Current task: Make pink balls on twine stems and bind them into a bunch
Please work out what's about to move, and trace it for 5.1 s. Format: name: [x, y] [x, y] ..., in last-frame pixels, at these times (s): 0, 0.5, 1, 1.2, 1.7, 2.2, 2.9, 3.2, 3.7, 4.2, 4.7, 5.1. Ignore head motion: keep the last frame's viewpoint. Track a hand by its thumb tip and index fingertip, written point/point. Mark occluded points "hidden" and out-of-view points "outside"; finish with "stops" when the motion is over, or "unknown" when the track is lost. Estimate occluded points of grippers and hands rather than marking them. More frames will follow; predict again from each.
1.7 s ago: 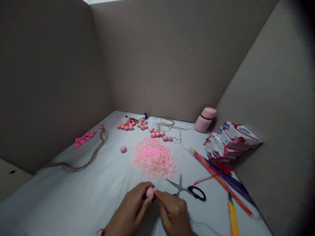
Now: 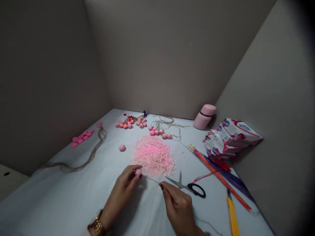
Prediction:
large pale pink bead: [138, 172] [142, 182] [150, 190] [150, 188] [152, 192] [152, 195] [151, 193] [150, 195] [150, 193] [150, 194] [150, 194] [138, 187]
single strand of twine: [157, 183] [158, 186] [194, 217] [196, 220] [197, 220] [196, 219] [195, 218] [195, 219] [195, 221] [194, 220] [194, 220] [154, 192]
left hand: [143, 177]/[145, 172] [142, 179]/[144, 174] [154, 193]/[151, 188] [155, 192]/[154, 189] [158, 196]/[155, 190] [159, 195]/[155, 196] [149, 192]/[152, 184] [147, 188]/[150, 178] [151, 196]/[156, 186] [151, 200]/[154, 180] [151, 201]/[154, 186] [142, 190]/[144, 184]
right hand: [166, 188]/[158, 188] [167, 192]/[159, 187] [163, 197]/[154, 196] [163, 195]/[155, 200] [161, 197]/[153, 205] [161, 199]/[154, 208] [163, 197]/[153, 199] [162, 198]/[153, 202] [162, 198]/[154, 203] [162, 198]/[153, 202] [161, 199]/[153, 203] [163, 194]/[155, 199]

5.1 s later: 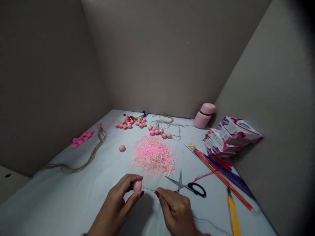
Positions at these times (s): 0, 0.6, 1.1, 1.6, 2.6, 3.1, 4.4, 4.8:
large pale pink bead: [137, 187] [140, 187] [140, 188] [146, 195] [140, 186] [134, 190] [143, 189] [137, 181]
single strand of twine: [153, 191] [157, 189] [154, 190] [153, 196] [155, 185] [156, 180] hidden [154, 179]
left hand: [141, 189]/[143, 183] [139, 188]/[141, 178] [144, 191]/[141, 183] [150, 198]/[148, 197] [146, 190]/[144, 184] [134, 194]/[138, 181] [147, 201]/[147, 192] [144, 185]/[142, 181]
right hand: [162, 193]/[155, 198] [166, 195]/[158, 190] [163, 197]/[156, 191] [162, 199]/[152, 200] [162, 189]/[157, 198] [163, 183]/[157, 185] [142, 191]/[142, 194] [155, 180]/[157, 185]

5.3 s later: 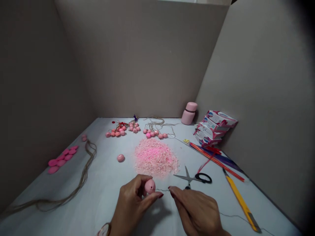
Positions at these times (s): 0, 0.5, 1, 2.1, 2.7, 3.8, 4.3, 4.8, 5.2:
large pale pink bead: [150, 187] [151, 186] [151, 187] [153, 184] [153, 184] [152, 184] [153, 184] [147, 177] [144, 174]
single strand of twine: [166, 190] [160, 188] [203, 205] [203, 202] [204, 202] [204, 200] [204, 202] [204, 202] [164, 175]
left hand: [158, 190]/[152, 187] [157, 190]/[152, 189] [156, 190]/[152, 192] [151, 180]/[152, 170] [152, 184]/[155, 174] [155, 182]/[156, 191] [156, 188]/[159, 183] [150, 175]/[152, 177] [142, 172]/[148, 169]
right hand: [178, 196]/[170, 190] [171, 192]/[162, 189] [162, 188]/[157, 195] [163, 186]/[156, 190] [164, 185]/[157, 189] [164, 188]/[157, 194] [164, 186]/[157, 191] [167, 180]/[161, 184] [171, 178]/[166, 178]

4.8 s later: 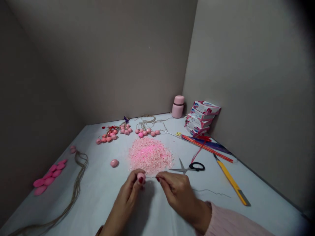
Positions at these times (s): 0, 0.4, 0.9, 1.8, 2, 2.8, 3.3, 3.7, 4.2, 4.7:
large pale pink bead: [141, 178] [136, 176] [136, 177] [145, 182] [144, 181] [148, 185] [148, 183] [145, 181] [143, 179] [148, 184]
single strand of twine: [197, 190] [157, 172] [159, 174] [198, 190] [197, 190] [196, 192] [198, 193] [152, 180] [153, 178] [194, 186]
left hand: [143, 176]/[146, 176] [134, 174]/[140, 170] [134, 176]/[137, 171] [146, 182]/[145, 176] [147, 183]/[145, 175] [150, 187]/[151, 181] [150, 187]/[150, 179] [147, 184]/[146, 175] [147, 183]/[147, 175] [151, 188]/[150, 180]
right hand: [161, 177]/[156, 181] [164, 173]/[159, 174] [167, 175]/[161, 174] [165, 182]/[156, 184] [163, 182]/[156, 186] [159, 182]/[154, 189] [156, 181]/[154, 189] [156, 180]/[155, 186] [158, 181]/[154, 184] [153, 182]/[151, 191]

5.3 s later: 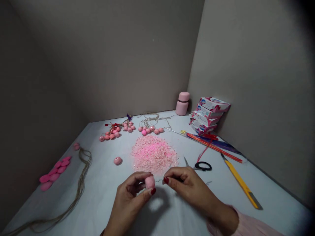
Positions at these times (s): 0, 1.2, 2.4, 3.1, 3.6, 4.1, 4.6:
large pale pink bead: [150, 182] [153, 178] [150, 181] [136, 174] [133, 172] [142, 178] [150, 183]
single strand of twine: [160, 180] [159, 186] [156, 189] [163, 169] [156, 185] [202, 193] [203, 194]
left hand: [155, 188]/[153, 180] [152, 183]/[148, 165] [151, 180]/[150, 175] [139, 178]/[135, 170] [136, 175]/[134, 167] [146, 182]/[152, 178] [149, 184]/[153, 180]
right hand: [161, 182]/[160, 191] [159, 182]/[160, 187] [155, 186]/[156, 193] [164, 173]/[163, 181] [163, 191]/[160, 203] [162, 194]/[162, 206] [161, 188]/[160, 199]

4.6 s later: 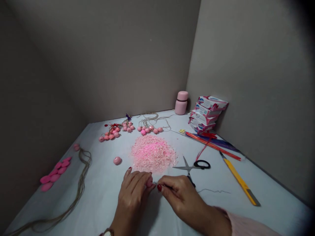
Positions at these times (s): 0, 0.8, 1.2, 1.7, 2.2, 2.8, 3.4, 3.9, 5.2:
large pale pink bead: [149, 182] [150, 183] [152, 185] [152, 185] [150, 182] [141, 176] [138, 179] [131, 168] [137, 169]
single strand of twine: [201, 191] [199, 188] [200, 188] [198, 187] [199, 187] [165, 177] [163, 180] [162, 182] [155, 187]
left hand: [148, 182]/[152, 178] [149, 183]/[154, 180] [151, 184]/[154, 181] [152, 185]/[155, 182] [150, 184]/[154, 181] [143, 180]/[141, 170] [142, 184]/[134, 170] [129, 167]/[137, 164] [133, 169]/[141, 168]
right hand: [160, 186]/[159, 197] [160, 189]/[159, 200] [160, 188]/[158, 198] [160, 188]/[158, 199] [160, 190]/[158, 200] [171, 184]/[169, 194] [170, 187]/[168, 197] [169, 190]/[167, 202] [161, 192]/[162, 207]

